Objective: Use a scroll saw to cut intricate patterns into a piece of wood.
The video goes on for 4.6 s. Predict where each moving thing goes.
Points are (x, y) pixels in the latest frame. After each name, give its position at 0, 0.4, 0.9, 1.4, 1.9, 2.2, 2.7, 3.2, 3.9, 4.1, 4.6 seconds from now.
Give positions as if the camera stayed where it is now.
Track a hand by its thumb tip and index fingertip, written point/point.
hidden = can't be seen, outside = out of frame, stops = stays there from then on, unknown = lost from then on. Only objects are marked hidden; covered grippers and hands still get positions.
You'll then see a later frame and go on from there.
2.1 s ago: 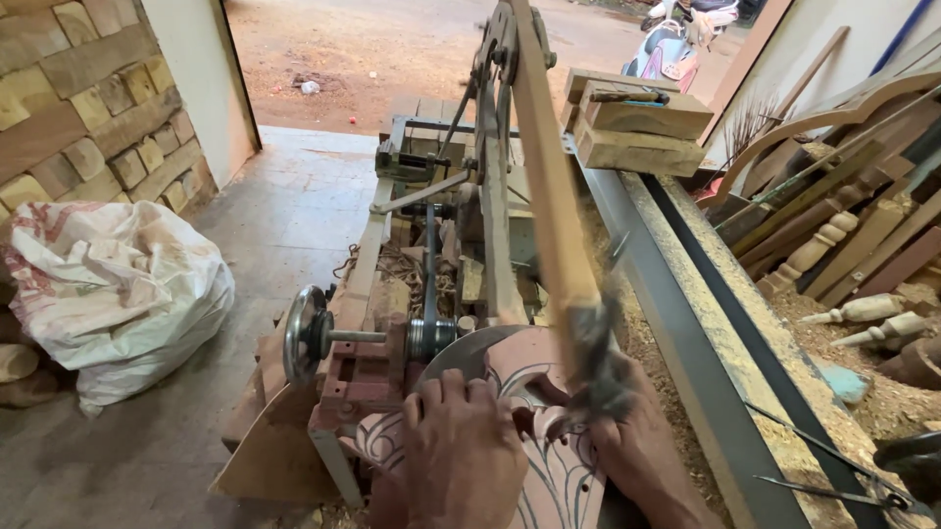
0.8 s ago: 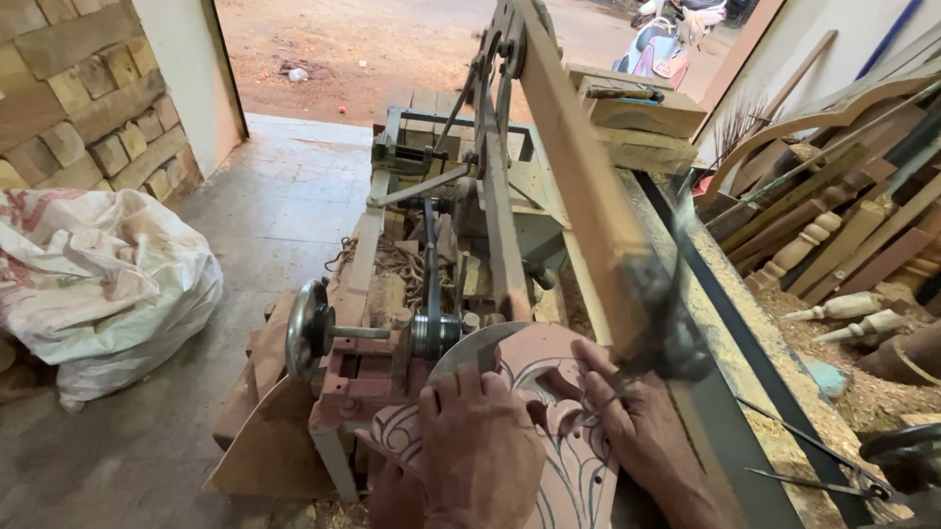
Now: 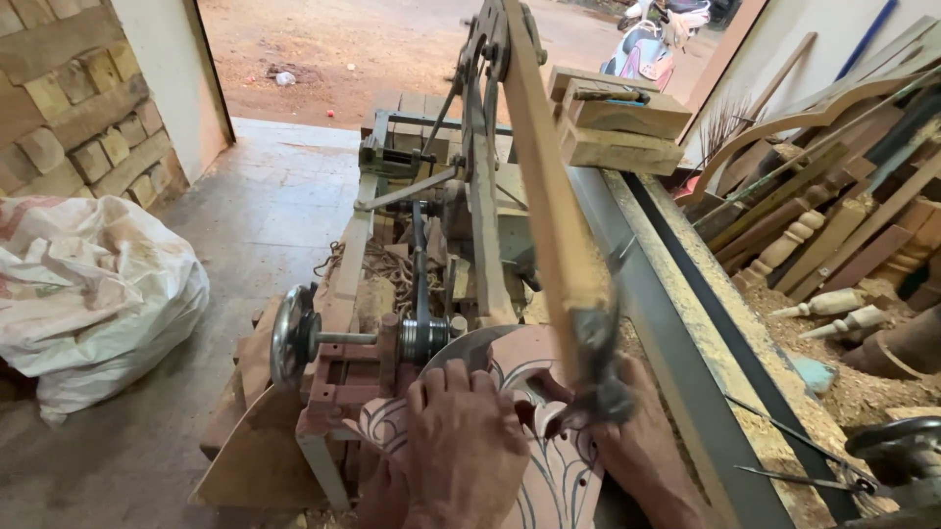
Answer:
wooden panel with black floral pattern: (525, 433) (525, 427) (524, 423) (524, 420) (526, 418) (523, 416) (521, 417) (521, 415) (519, 406) stops
left hand: (505, 389)/(481, 396) (513, 376)/(488, 406) (515, 383)/(494, 382) (515, 378)/(495, 387) (521, 376)/(507, 370) (523, 378)/(498, 389) (525, 380)/(502, 381) (524, 374)/(503, 378) (518, 368)/(493, 371) (517, 361)/(494, 366) (505, 356)/(486, 380)
right hand: (591, 398)/(580, 386) (594, 397)/(574, 383) (602, 404)/(591, 387) (604, 401)/(606, 385) (610, 420)/(602, 395) (615, 409)/(619, 390) (601, 424)/(615, 370) (612, 395)/(616, 384) (600, 404)/(599, 399) (599, 391)/(597, 381) (578, 408)/(596, 393)

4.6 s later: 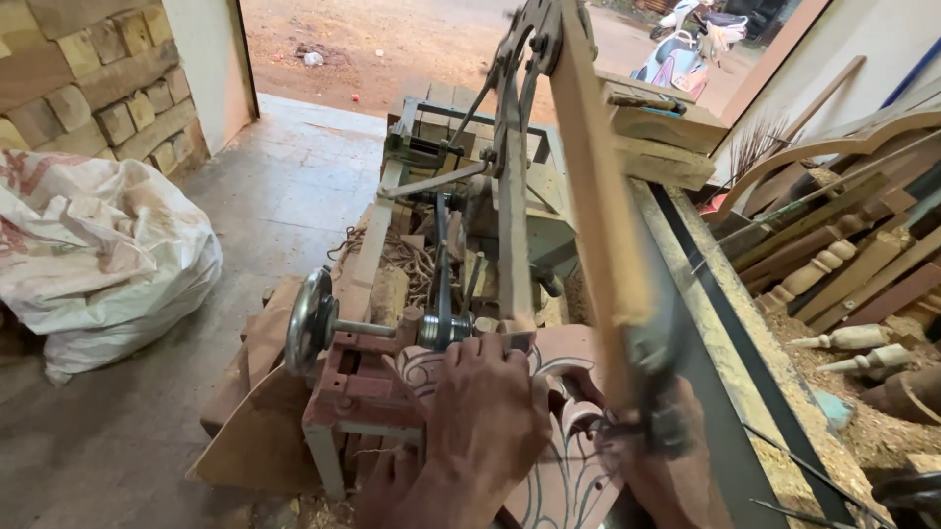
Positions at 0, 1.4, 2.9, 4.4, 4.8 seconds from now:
wooden panel with black floral pattern: (541, 420) (542, 423) (564, 427) (576, 419) (574, 418)
left hand: (542, 370)/(518, 392) (539, 375)/(514, 390) (582, 380)/(452, 318) (611, 387)/(525, 294) (624, 398)/(542, 298)
right hand: (603, 428)/(621, 415) (606, 410)/(603, 379) (630, 411)/(631, 399) (649, 433)/(649, 413) (656, 444)/(658, 418)

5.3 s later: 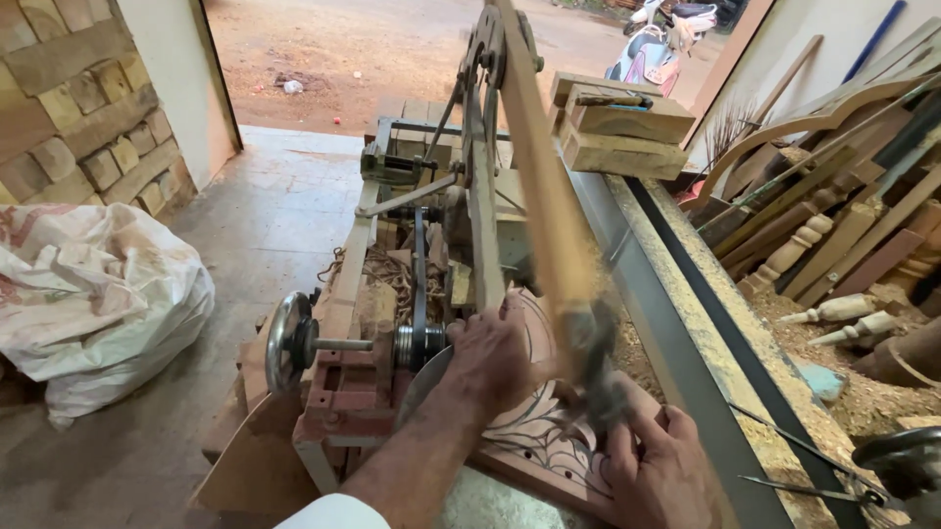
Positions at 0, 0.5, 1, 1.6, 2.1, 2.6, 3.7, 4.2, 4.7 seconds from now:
wooden panel with black floral pattern: (543, 406) (546, 410) (543, 408) (544, 405) (542, 399) (538, 400) (525, 402) stops
left hand: (571, 375)/(504, 292) (542, 362)/(522, 294) (585, 374)/(518, 291) (581, 370)/(523, 293) (571, 357)/(514, 284) (550, 356)/(519, 307) (534, 344)/(462, 293) (510, 341)/(445, 293) (505, 336)/(433, 297)
right hand: (617, 433)/(624, 393) (625, 434)/(630, 391) (618, 432)/(628, 405) (618, 426)/(629, 394) (615, 412)/(627, 384) (610, 424)/(620, 392) (609, 406)/(611, 390) (589, 413)/(588, 383) (600, 378)/(591, 355)

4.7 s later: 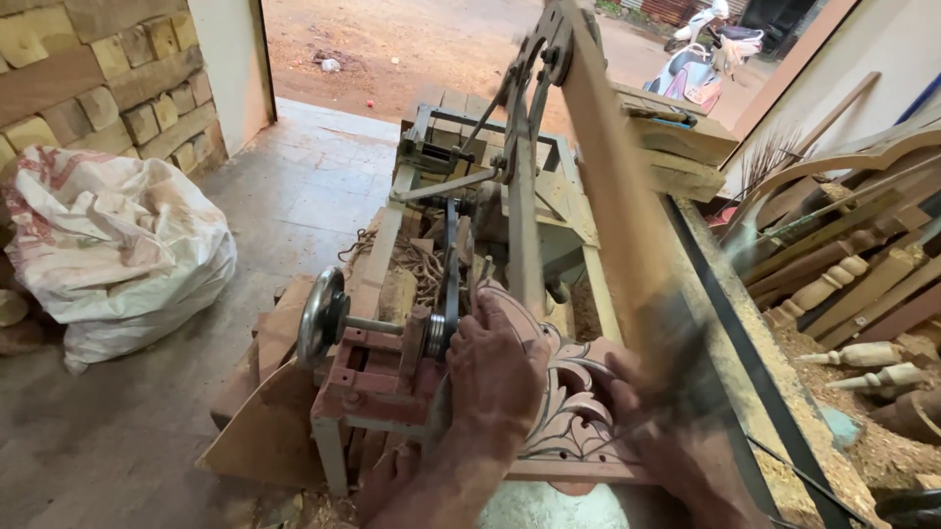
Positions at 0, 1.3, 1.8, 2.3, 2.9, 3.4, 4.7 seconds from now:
left hand: (545, 341)/(475, 292) (572, 354)/(522, 287) (582, 353)/(535, 288) (587, 356)/(542, 288) (573, 356)/(554, 293) (581, 351)/(528, 286) (570, 354)/(522, 290)
right hand: (623, 395)/(614, 371) (637, 451)/(644, 416) (637, 460)/(650, 434) (627, 463)/(640, 420) (639, 451)/(651, 415) (636, 429)/(646, 414) (634, 439)/(648, 420)

